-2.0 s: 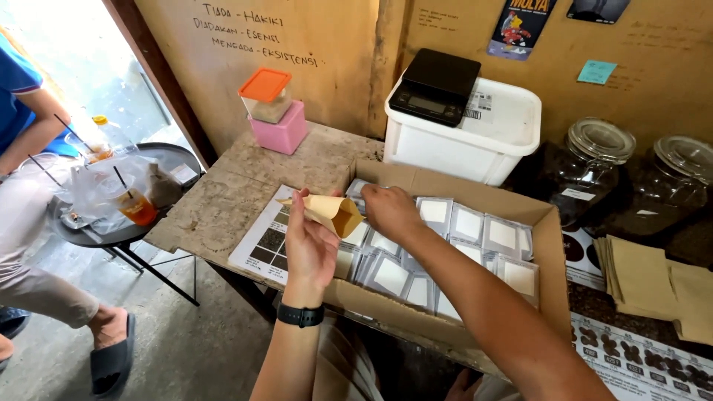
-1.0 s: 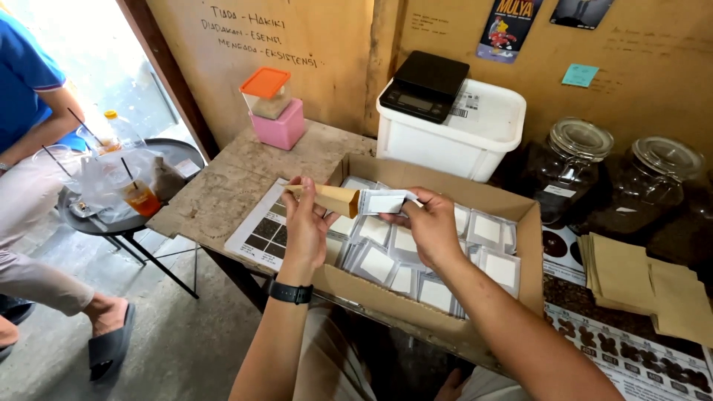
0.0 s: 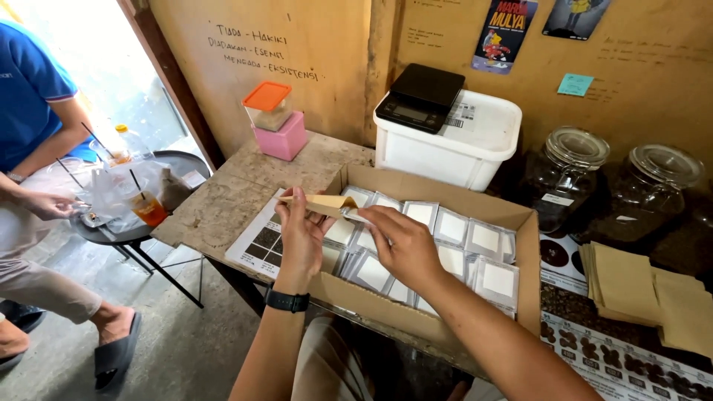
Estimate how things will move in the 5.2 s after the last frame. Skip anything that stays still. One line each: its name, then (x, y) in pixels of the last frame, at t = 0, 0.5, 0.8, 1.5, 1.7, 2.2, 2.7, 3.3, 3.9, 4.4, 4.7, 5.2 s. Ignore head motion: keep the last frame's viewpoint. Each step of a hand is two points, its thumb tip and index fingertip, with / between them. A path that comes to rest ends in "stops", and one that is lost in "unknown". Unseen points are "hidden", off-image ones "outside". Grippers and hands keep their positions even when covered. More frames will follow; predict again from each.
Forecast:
brown paper pouch: (324, 204) (328, 205) (333, 206) (334, 208) (338, 210) (328, 214) (328, 221) (317, 214) (311, 214) (309, 215) (309, 215) (310, 222)
left hand: (294, 191)/(293, 193) (309, 190)/(300, 188) (312, 192)/(310, 192) (311, 194)/(311, 193) (314, 194)/(314, 194) (311, 192)/(310, 191) (325, 199)/(317, 189) (293, 195)/(292, 195) (285, 195)/(286, 198) (288, 195)/(287, 200) (286, 196)/(294, 200) (280, 202)/(293, 201)
right hand: (370, 223)/(356, 213) (374, 221)/(366, 209) (374, 218)/(368, 210) (369, 220)/(361, 221) (364, 222)/(359, 221) (352, 247)/(349, 226) (345, 273)/(348, 244) (366, 229)/(369, 236) (371, 249)/(368, 252) (365, 258)/(363, 258) stops

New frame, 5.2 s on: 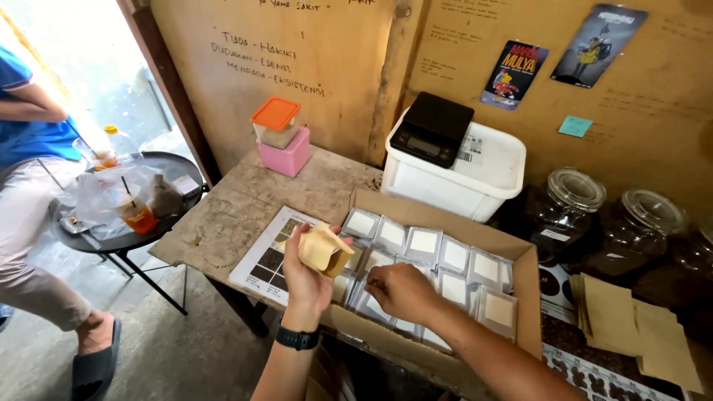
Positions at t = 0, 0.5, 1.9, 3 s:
brown paper pouch: (323, 248) (322, 250) (321, 246) (329, 233)
white drip coffee sachet: (361, 223) (354, 220) (394, 209) (394, 265)
left hand: (294, 228)/(306, 227) (297, 230)/(308, 225) (298, 226)/(303, 222) (330, 231)/(334, 218)
right hand: (371, 287)/(368, 285) (357, 235)/(358, 221) (408, 197)/(404, 203) (414, 280)/(399, 268)

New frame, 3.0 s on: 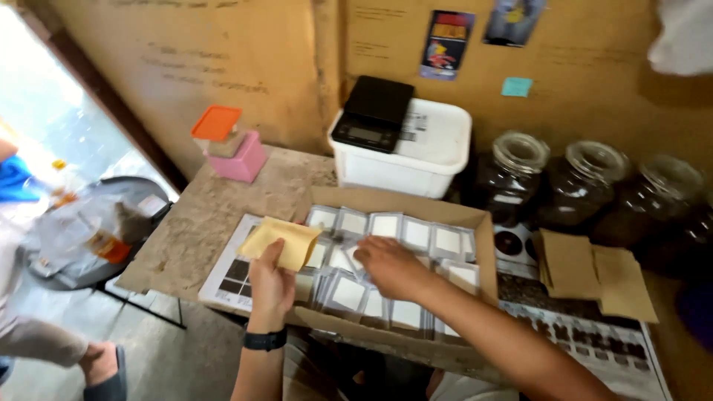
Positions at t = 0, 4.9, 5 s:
left hand: (281, 240)/(286, 225) (481, 328)/(479, 317) (482, 333)/(479, 320)

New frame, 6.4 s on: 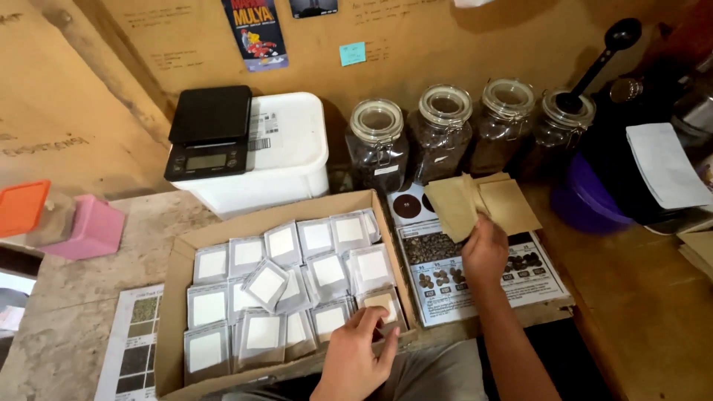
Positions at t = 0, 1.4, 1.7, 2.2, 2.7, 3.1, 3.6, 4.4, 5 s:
brown paper pouch: (476, 198) (305, 299) (275, 308) (272, 309) (272, 311) (269, 313) (279, 321) (280, 325) (278, 310)
left hand: (396, 332)/(388, 325) (237, 335)/(232, 332) (303, 335)/(293, 331) (293, 334)/(289, 333) (292, 336)/(295, 334) (293, 337)/(290, 347) (293, 339)/(291, 349) (280, 353)/(282, 361) (244, 346)/(258, 314)
right hand: (479, 229)/(479, 215) (326, 301)/(331, 294) (317, 325)/(300, 318) (313, 340)/(298, 316) (314, 343)/(299, 317) (316, 340)/(297, 320) (315, 331)/(302, 332) (310, 345)/(286, 330) (314, 327)/(298, 317)

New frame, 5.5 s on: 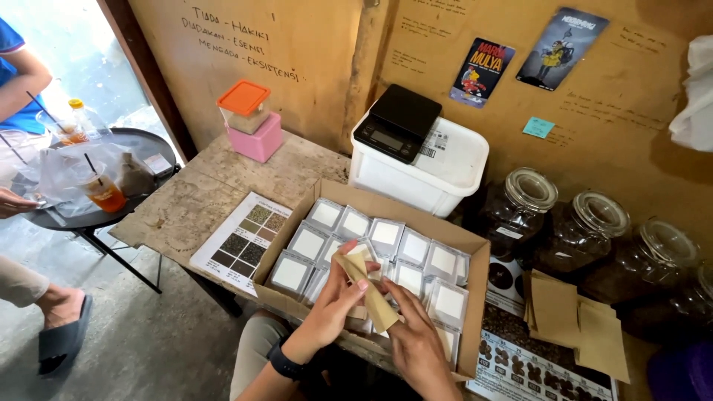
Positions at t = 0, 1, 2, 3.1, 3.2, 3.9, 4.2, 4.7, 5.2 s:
white drip coffee sachet: (362, 254) (362, 254) (362, 254) (355, 256) (355, 252) (373, 236) (373, 241) (375, 243) (368, 236)
brown paper pouch: (369, 291) (377, 293) (298, 238) (294, 238) (294, 238) (295, 238) (295, 238) (296, 238) (302, 233)
left hand: (364, 280)/(359, 241) (371, 281)/(371, 246) (266, 223)/(289, 217) (254, 226)/(283, 215) (255, 226)/(284, 215) (255, 228)/(283, 215) (255, 226)/(284, 214) (255, 227)/(284, 213) (260, 226)/(275, 213)
right hand: (387, 324)/(384, 329) (388, 329)/(378, 286) (379, 329)/(373, 301) (357, 267)/(371, 252) (360, 263)/(370, 251) (377, 239)/(381, 234) (377, 242)/(377, 237) (379, 247)/(372, 241) (376, 244)/(375, 236)

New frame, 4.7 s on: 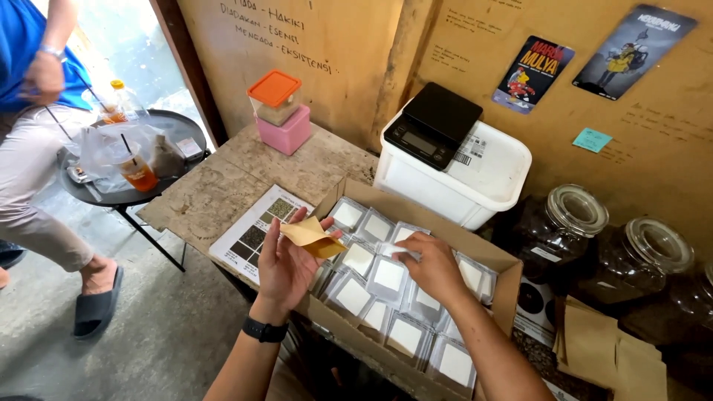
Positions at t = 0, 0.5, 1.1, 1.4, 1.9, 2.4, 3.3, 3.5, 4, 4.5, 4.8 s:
white drip coffee sachet: (396, 250) (389, 243) (368, 254) (365, 253) (369, 255) (372, 259) (364, 267) (362, 269) (360, 267) hidden hidden
brown paper pouch: (313, 237) (320, 232) (326, 237) (328, 237) (330, 239) (329, 239) (330, 242) (328, 242) (331, 241) (332, 244) (336, 249)
left hand: (273, 222)/(303, 210) (278, 222)/(295, 209) (299, 225)/(298, 206) (305, 227)/(300, 207) (311, 231)/(301, 207) (306, 231)/(311, 214) (302, 231)/(307, 212) (305, 232)/(307, 210) (304, 230)/(310, 212) (307, 229)/(315, 214) (317, 235)/(322, 214)
right hand: (399, 254)/(392, 247) (396, 252)/(396, 244) (382, 262)/(376, 255) (378, 261)/(372, 255) (376, 262)/(372, 256) (374, 265)/(376, 252) (377, 269)/(372, 268) (376, 269)/(371, 270) (372, 269)/(367, 268) (360, 277)/(361, 266) (355, 282)/(366, 274)

